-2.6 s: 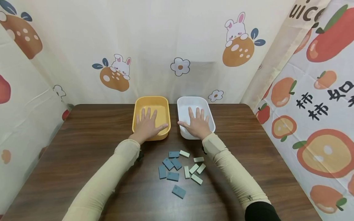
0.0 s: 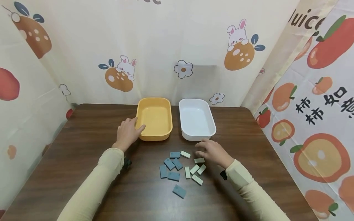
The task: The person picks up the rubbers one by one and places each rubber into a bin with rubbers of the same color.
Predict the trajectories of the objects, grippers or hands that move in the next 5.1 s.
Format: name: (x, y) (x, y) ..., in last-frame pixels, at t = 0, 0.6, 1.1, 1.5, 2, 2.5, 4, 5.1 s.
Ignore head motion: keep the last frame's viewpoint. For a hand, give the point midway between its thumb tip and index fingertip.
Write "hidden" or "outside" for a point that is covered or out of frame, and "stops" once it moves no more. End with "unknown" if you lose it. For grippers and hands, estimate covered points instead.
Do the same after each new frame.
pale green eraser: (199, 160) (199, 160) (197, 161) (198, 160) (198, 159) (201, 149) (196, 125) (189, 129)
right hand: (196, 151) (195, 161) (196, 163) (197, 162) (198, 160) (200, 151) (197, 126) (190, 130)

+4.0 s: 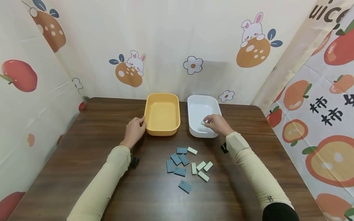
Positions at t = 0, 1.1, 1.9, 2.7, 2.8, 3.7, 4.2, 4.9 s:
pale green eraser: (204, 123) (197, 127) stops
left hand: (144, 120) (144, 121) (144, 121) (144, 121) (144, 121) (144, 121) (148, 123) (168, 149)
right hand: (205, 124) (198, 128) (200, 124) (214, 123) (217, 123) (225, 129) stops

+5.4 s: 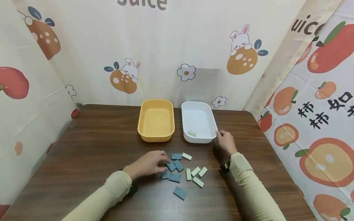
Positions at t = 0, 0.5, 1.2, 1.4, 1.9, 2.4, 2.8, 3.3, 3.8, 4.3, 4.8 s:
blue-grey eraser: (165, 174) (164, 174) (164, 174) (163, 173) (161, 168) (159, 152) (156, 138) (153, 127) (154, 126) (155, 130) (155, 131)
left hand: (168, 168) (168, 178) (166, 178) (166, 177) (164, 171) (162, 155) (159, 141) (156, 129) (156, 129) (156, 132) (158, 135)

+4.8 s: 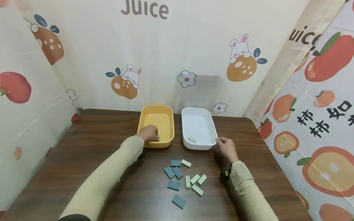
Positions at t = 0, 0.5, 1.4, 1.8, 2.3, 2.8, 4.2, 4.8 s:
left hand: (157, 140) (157, 132) (144, 129) (140, 129) stops
right hand: (217, 140) (217, 140) (217, 140) (217, 140) (217, 140) (218, 141) (209, 142) (197, 150)

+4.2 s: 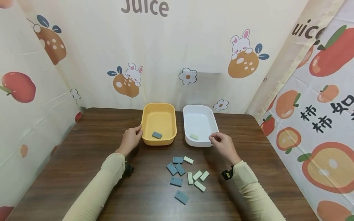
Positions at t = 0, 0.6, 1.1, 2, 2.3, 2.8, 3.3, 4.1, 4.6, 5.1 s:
pale green eraser: (189, 160) (189, 160) (189, 160) (188, 160) (187, 160) (186, 157) (189, 146) (197, 133) (200, 135) (200, 137)
right hand: (210, 139) (198, 147) (190, 154) (186, 162) (186, 162) (185, 158) (189, 148) (197, 134) (202, 135) (202, 136)

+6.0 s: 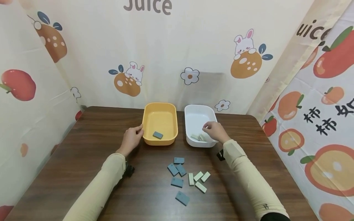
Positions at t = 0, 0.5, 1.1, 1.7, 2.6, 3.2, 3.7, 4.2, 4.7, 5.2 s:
left hand: (142, 127) (142, 128) (141, 127) (142, 127) (156, 131) (172, 143) (179, 154) (181, 160) stops
right hand: (204, 130) (215, 129) (221, 134) stops

